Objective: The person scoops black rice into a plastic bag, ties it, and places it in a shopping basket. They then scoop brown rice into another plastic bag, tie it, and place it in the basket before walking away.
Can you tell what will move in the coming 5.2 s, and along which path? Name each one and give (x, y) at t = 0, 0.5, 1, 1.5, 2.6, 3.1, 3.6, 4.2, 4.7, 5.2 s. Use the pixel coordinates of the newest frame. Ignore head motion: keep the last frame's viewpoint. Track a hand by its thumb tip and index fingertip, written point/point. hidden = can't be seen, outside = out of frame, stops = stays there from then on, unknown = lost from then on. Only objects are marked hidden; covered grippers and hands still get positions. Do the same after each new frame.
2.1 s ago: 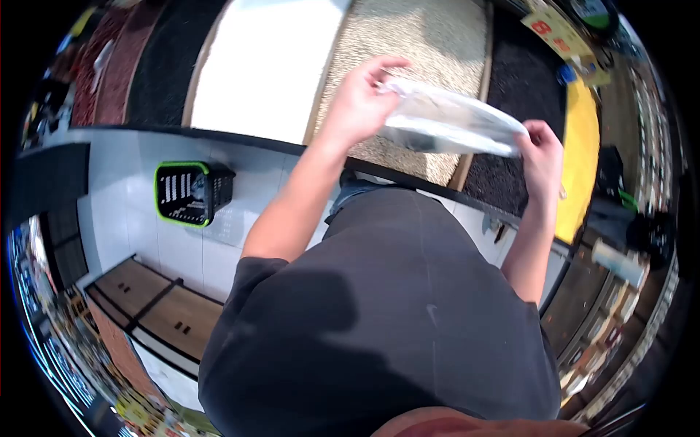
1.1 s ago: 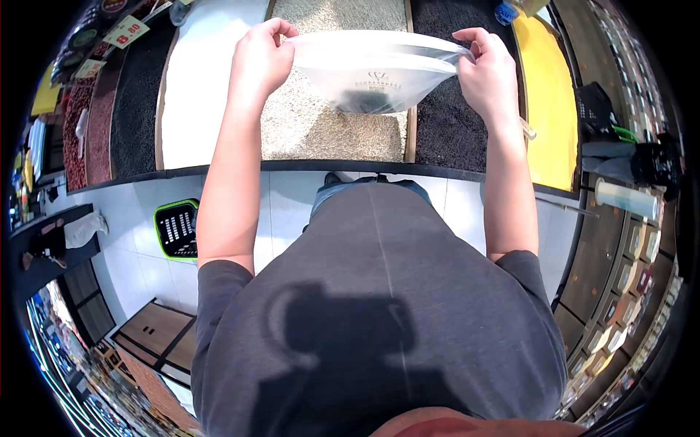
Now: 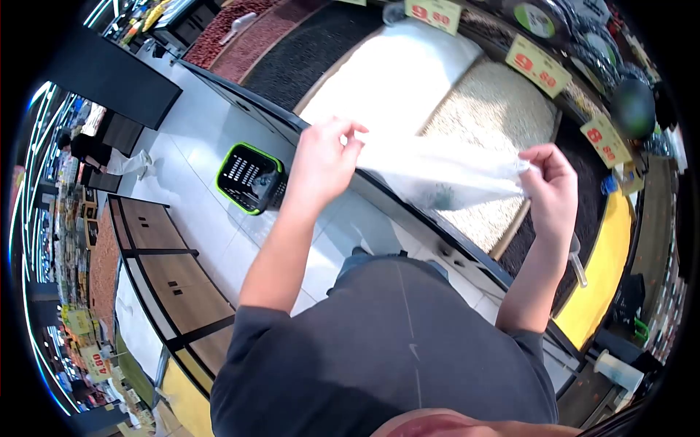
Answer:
plastic bag of black rice: (440, 175) (284, 191) (231, 206) (213, 194) (245, 201) (251, 201) (247, 201) (249, 198) (264, 191) (263, 183)
clear plastic bag: hidden hidden (269, 185) (269, 185) (269, 185) (268, 184) (269, 187) (248, 167) (247, 160) (238, 159)
left hand: (357, 143)/(360, 131) (218, 198)/(210, 203) (186, 217)/(184, 215) (187, 181)/(184, 179) (237, 183)/(238, 185) (245, 187)/(245, 189) (243, 187)/(244, 190) (242, 185)/(244, 186) (254, 181)/(256, 182) (240, 187)/(239, 183)
right hand: (523, 169)/(522, 158) (294, 156)/(291, 153) (229, 155)/(228, 154) (190, 178)/(189, 175) (230, 175)/(234, 171) (278, 187)/(281, 188) (276, 182)/(277, 180) (250, 165)/(246, 161) (245, 169)/(244, 166) (234, 166)/(233, 163)

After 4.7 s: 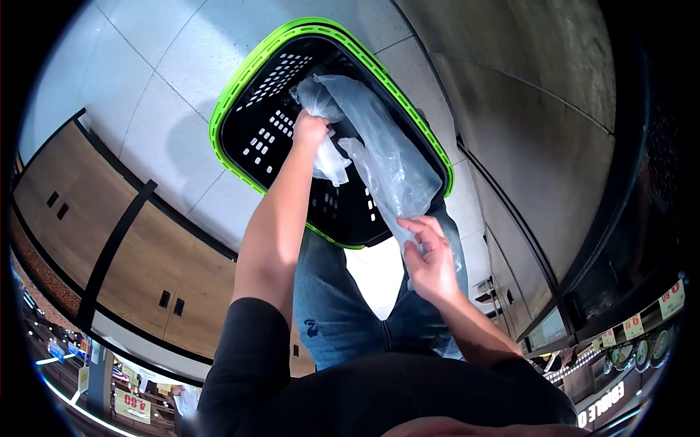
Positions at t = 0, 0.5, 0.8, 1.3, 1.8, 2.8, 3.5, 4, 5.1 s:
plastic bag of black rice: (319, 118) (312, 101) stops
clear plastic bag: (388, 164) (391, 204) (450, 320) (446, 407) (467, 408) (502, 394) (559, 375) (553, 374) (557, 385)
clear plastic bag: hidden hidden hidden hidden outside (501, 423) (529, 409) (546, 412) (556, 415)
left hand: (322, 120)/(321, 116) (314, 183)/(301, 158) (414, 354)/(453, 336) outside (427, 434)/(433, 432) (509, 417)/(511, 414) (561, 398)/(561, 394) (558, 385)/(561, 384) (562, 398)/(571, 390)
right hand: (411, 246)/(402, 222) (412, 288)/(404, 269) (441, 407)/(427, 412) outside outside (500, 408)/(503, 406) (528, 404)/(533, 400) (548, 402)/(548, 402) (551, 405)/(553, 410)

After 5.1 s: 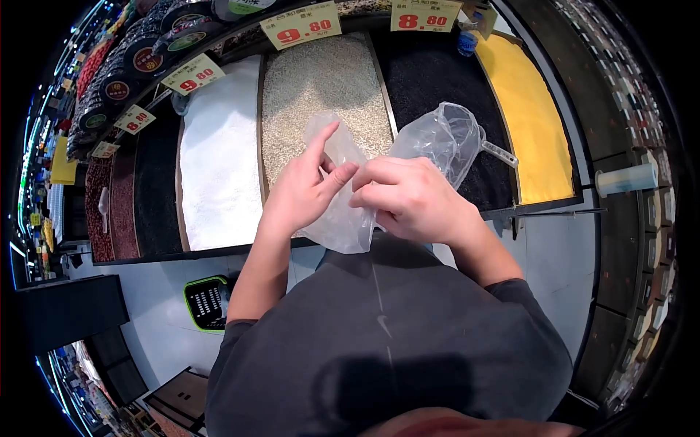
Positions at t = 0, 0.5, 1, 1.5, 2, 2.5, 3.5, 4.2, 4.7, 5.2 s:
clear plastic bag: (341, 197) (315, 155) (310, 147) (277, 175) (236, 190) (265, 188) (352, 148) (338, 142) (258, 91) (278, 141)
clear plastic bag: (437, 147) (458, 157) (462, 170) (418, 210) (382, 116) (388, 78) (405, 76) stops
clear plastic scoop: (481, 144) (481, 144) (481, 144) (481, 144) (481, 144) (481, 144) (477, 140) (507, 127) (442, 116) (378, 155)
left hand: (352, 166)/(339, 137) (260, 151)/(260, 141) (266, 178)/(233, 136) (214, 176)/(188, 149) (194, 202)/(167, 168) (233, 205)/(201, 158) (316, 130)/(292, 91) (295, 139)/(284, 96) (222, 92)/(186, 64) (264, 151)/(255, 120)
right hand: (380, 205)/(364, 201) (389, 157)/(394, 149) (398, 167)/(402, 153) (489, 145)/(482, 141) (453, 105)/(447, 105) (444, 64)/(438, 64) (495, 153)/(505, 149) (534, 147)/(538, 141) (477, 161)/(466, 163) (405, 172)/(410, 165)

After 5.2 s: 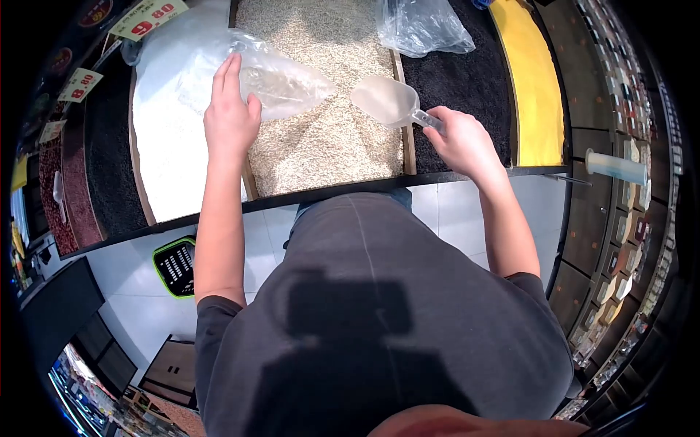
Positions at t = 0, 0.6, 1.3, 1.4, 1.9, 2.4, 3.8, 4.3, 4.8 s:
clear plastic bag: (268, 82) (265, 91) (252, 97) (258, 90) (265, 75) (277, 57) (291, 97) (281, 104) (281, 104)
clear plastic scoop: (390, 103) (329, 67) (335, 63) (340, 61) (352, 60) (330, 73) (325, 91) stops
left hand: (248, 95)/(238, 55) (223, 114)/(239, 90) (209, 118)/(210, 70) (211, 114)/(208, 64) (243, 91)/(226, 49) (282, 79)/(278, 28) (300, 129)/(304, 72) (308, 133)/(311, 75) (306, 133)/(311, 76)
right hand: (430, 129)/(433, 121) (353, 102)/(360, 92) (379, 112)/(386, 100) (383, 111)/(390, 99) (401, 116)/(408, 101) (396, 126)/(400, 109) stops

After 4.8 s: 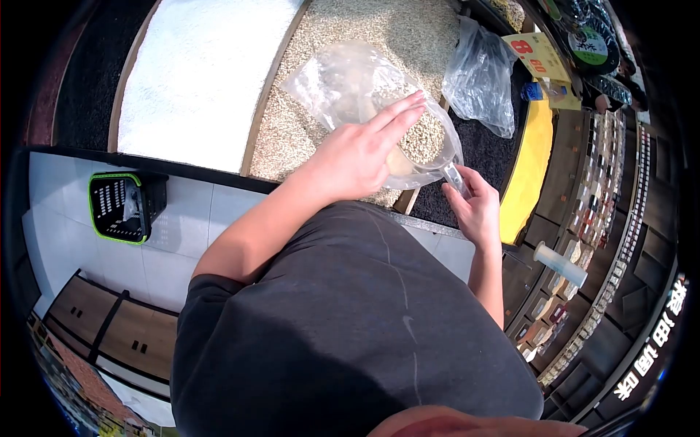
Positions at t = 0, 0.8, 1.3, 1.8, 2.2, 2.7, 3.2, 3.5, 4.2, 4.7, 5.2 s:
clear plastic bag: (366, 109) (366, 110) (367, 111) (368, 111) (378, 111) (390, 112) (394, 114) (390, 115) stops
left hand: (374, 154)/(416, 107) (377, 156)/(420, 110) (377, 158)/(418, 112) (372, 143)/(411, 93) (369, 134)/(402, 75) (362, 130)/(390, 70) (355, 123)/(381, 61) (353, 124)/(380, 64) (353, 124)/(383, 65) (352, 123)/(381, 64) (355, 128)/(385, 70)
right hand: (446, 186)/(454, 169) (449, 187)/(456, 169) (452, 189)/(460, 171) (456, 191)/(462, 172) (456, 191)/(463, 173) (458, 191)/(465, 172) (461, 194)/(466, 175) stops

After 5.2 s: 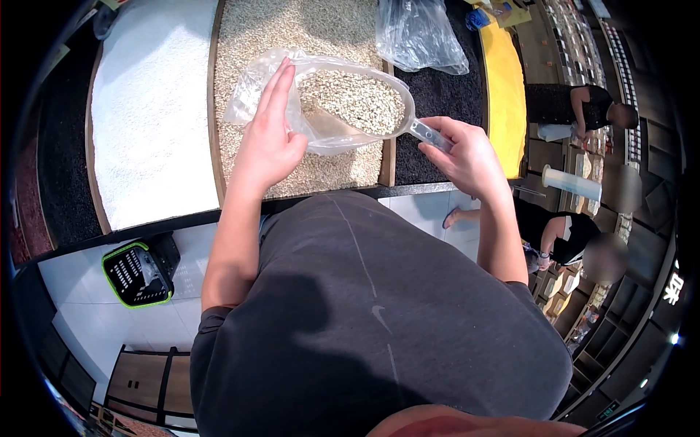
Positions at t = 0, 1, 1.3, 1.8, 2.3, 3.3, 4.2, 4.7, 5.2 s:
clear plastic scoop: (360, 103) (360, 103) (361, 103) (363, 102) (364, 102) (366, 103) (368, 101) (365, 99) (376, 101)
left hand: (288, 130)/(291, 63) (289, 130)/(290, 64) (289, 130)/(290, 65) (289, 131)/(289, 66) (287, 130)/(287, 67) (287, 131)/(286, 69) (290, 131)/(284, 70) (287, 131)/(280, 69) (290, 131)/(277, 72)
right hand: (426, 147)/(424, 123) (429, 147)/(427, 128) (430, 146)/(429, 126) (431, 146)/(431, 126) (435, 146)/(433, 126) (440, 146)/(436, 122) (444, 140)/(436, 115) (446, 132)/(433, 107) (457, 139)/(447, 110)

